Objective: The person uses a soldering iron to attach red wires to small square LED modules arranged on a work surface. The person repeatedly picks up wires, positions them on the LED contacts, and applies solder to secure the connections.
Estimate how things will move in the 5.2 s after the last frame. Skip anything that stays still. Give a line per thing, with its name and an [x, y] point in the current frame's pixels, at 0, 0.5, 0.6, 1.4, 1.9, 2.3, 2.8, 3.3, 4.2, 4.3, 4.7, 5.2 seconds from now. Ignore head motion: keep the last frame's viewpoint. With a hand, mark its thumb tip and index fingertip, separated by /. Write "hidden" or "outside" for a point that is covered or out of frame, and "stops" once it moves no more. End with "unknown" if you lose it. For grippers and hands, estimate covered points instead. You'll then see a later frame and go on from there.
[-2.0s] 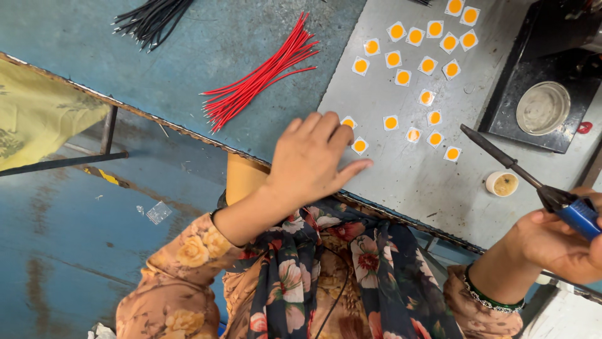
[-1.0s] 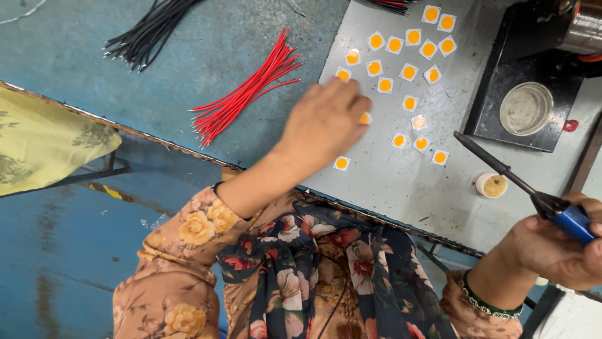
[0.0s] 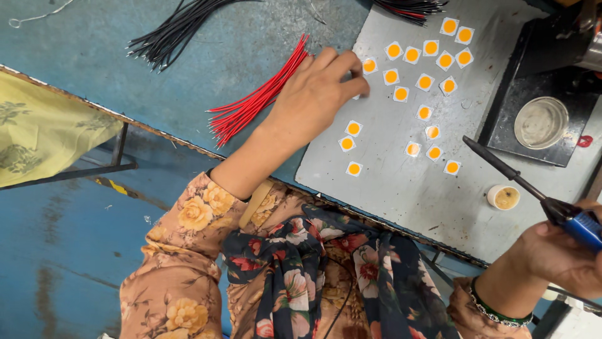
blue soldering iron: [569, 216] [572, 220] [572, 220] [578, 216] [585, 219] [570, 217] [480, 226] [436, 226] [399, 220] stops
square yellow LED module: [357, 91] [364, 115] [362, 108] stops
left hand: [340, 95]/[358, 93] [355, 115]/[366, 108] [358, 106]/[368, 93] [285, 74]/[281, 55] [278, 59]/[270, 55] [276, 61]/[273, 59] [320, 169]/[315, 161] [323, 176]/[319, 167] stops
right hand: outside/[580, 241] outside/[582, 236] outside/[582, 237] outside/[578, 236] outside/[594, 242] outside/[597, 239] [513, 247]/[521, 239] [450, 242]/[472, 237] [401, 237]/[414, 226] [401, 236]/[414, 227] stops

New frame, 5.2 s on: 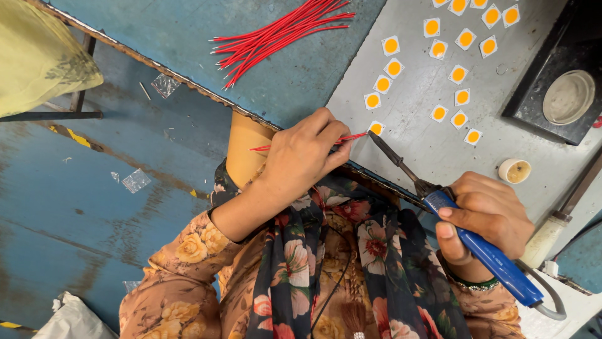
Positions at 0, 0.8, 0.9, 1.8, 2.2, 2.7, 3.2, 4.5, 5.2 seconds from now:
blue soldering iron: [441, 203] [429, 208] [427, 208] [444, 204] [472, 199] [493, 198] [465, 176] [431, 173] [444, 169]
square yellow LED module: [376, 129] [376, 129] [376, 129] [376, 129] [380, 126] [376, 145] stops
red wire: [309, 144] [308, 145] [308, 145] [307, 145] [309, 143] [310, 128] stops
red wire: [308, 145] [307, 146] [307, 146] [306, 145] [308, 144] [305, 110] [297, 89] stops
left hand: [351, 144]/[342, 138] [350, 145]/[340, 139] [350, 145]/[340, 138] [351, 143]/[339, 137] [349, 142]/[343, 135] [346, 124]/[348, 106] [350, 95]/[344, 89] stops
right hand: [443, 220]/[456, 211] [417, 224]/[428, 213] [415, 224]/[427, 212] [440, 222]/[453, 211] [476, 221]/[492, 206] [503, 225]/[519, 208] [476, 194]/[492, 181] [426, 179]/[441, 175] [450, 179]/[470, 175]

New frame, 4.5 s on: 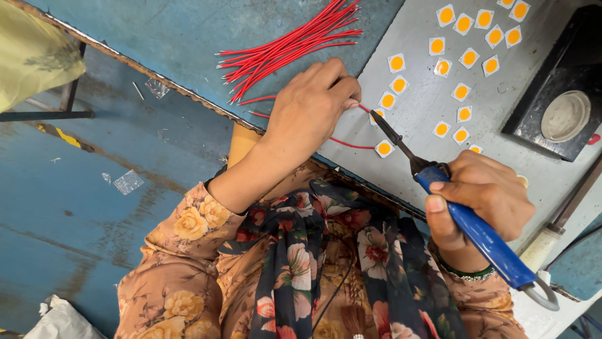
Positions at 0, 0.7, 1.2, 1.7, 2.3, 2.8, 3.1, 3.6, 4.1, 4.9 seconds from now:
blue soldering iron: [437, 184] [449, 180] [442, 181] [434, 183] [450, 183] [529, 196] [532, 196] [537, 190] [522, 192] [473, 162]
square yellow LED module: [376, 117] [376, 117] [376, 117] [376, 117] [376, 117] [382, 145] stops
red wire: [306, 96] [308, 95] [307, 96] [307, 97] [308, 96] [314, 116] stops
red wire: hidden hidden hidden hidden hidden hidden hidden [331, 80] [315, 108] [313, 103]
left hand: [355, 103]/[351, 98] [356, 102]/[351, 98] [357, 103]/[351, 98] [357, 105]/[351, 97] [358, 104]/[353, 96] [359, 135]/[355, 118] [329, 23]/[314, 1] [355, 83]/[361, 68] [365, 113]/[358, 108] [359, 107]/[361, 97]
right hand: [434, 189]/[446, 186] [455, 190]/[473, 186] [444, 188]/[461, 186] [431, 188]/[447, 187] [456, 193]/[473, 186] [565, 216]/[565, 202] [569, 215]/[569, 204] [578, 213]/[576, 202] [557, 214]/[559, 208] [479, 174]/[495, 169]

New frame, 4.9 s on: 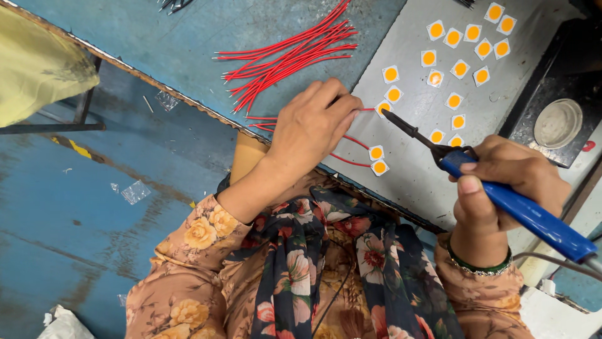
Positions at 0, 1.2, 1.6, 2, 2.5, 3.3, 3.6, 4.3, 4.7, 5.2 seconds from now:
blue soldering iron: [463, 165] [445, 166] [442, 167] [446, 165] [467, 167] [523, 172] [546, 172] [541, 165] [492, 145] [470, 144]
red wire: hidden hidden hidden hidden hidden hidden hidden [322, 70] [317, 103] [316, 106]
left hand: [355, 117]/[356, 107] [355, 115]/[356, 106] [355, 114]/[356, 106] [355, 113]/[355, 105] [356, 113]/[355, 105] [326, 47]/[321, 32] [332, 40]/[327, 29] [379, 84]/[379, 73] [367, 108]/[366, 100] [364, 111]/[362, 103]
right hand: [468, 175]/[484, 171] [444, 174]/[463, 173] [441, 174]/[459, 173] [446, 176]/[462, 172] [477, 184]/[497, 177] [550, 194]/[560, 185] [574, 195]/[574, 183] [573, 185]/[579, 175] [510, 157]/[529, 150] [471, 151]/[493, 146]

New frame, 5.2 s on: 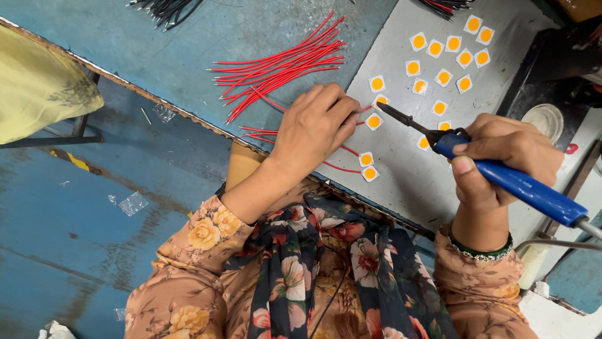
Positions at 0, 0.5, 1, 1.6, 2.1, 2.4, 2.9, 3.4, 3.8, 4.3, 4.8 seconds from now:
blue soldering iron: [454, 146] [450, 147] [453, 147] [450, 146] [448, 147] [437, 156] [455, 156] [444, 154] [434, 159] [459, 162] [477, 163]
right hand: [455, 153]/[475, 148] [449, 152]/[469, 148] [456, 153]/[472, 147] [452, 150]/[472, 148] [448, 150]/[466, 148] [431, 162]/[444, 164] [456, 169]/[470, 161] [443, 162]/[460, 159] [427, 167]/[441, 166] [460, 177]/[477, 169] [490, 179]/[509, 170]

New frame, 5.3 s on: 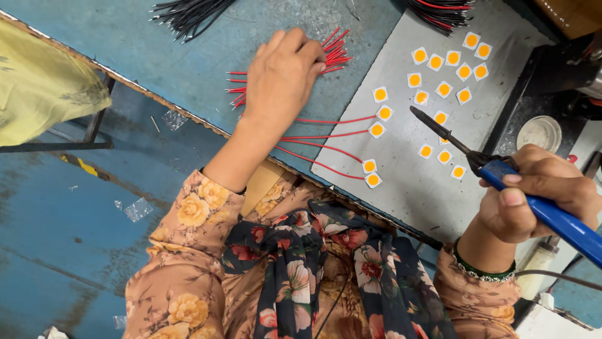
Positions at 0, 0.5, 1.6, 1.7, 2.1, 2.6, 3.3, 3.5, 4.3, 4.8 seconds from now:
blue soldering iron: [497, 172] [490, 155] [447, 138] [447, 138] [450, 138] [446, 137] [442, 133] [457, 134] [438, 135] [485, 149]
left hand: [324, 66]/[318, 61] [358, 93]/[357, 86] [360, 91]/[352, 85] stops
right hand: [520, 185]/[540, 180] [512, 164]/[534, 164] [448, 142]/[463, 140] [446, 141]/[462, 139] [453, 144]/[467, 142] [447, 142]/[462, 140] [438, 136]/[456, 132] [462, 144]/[479, 136] [436, 139]/[450, 136] [509, 157]/[518, 149]

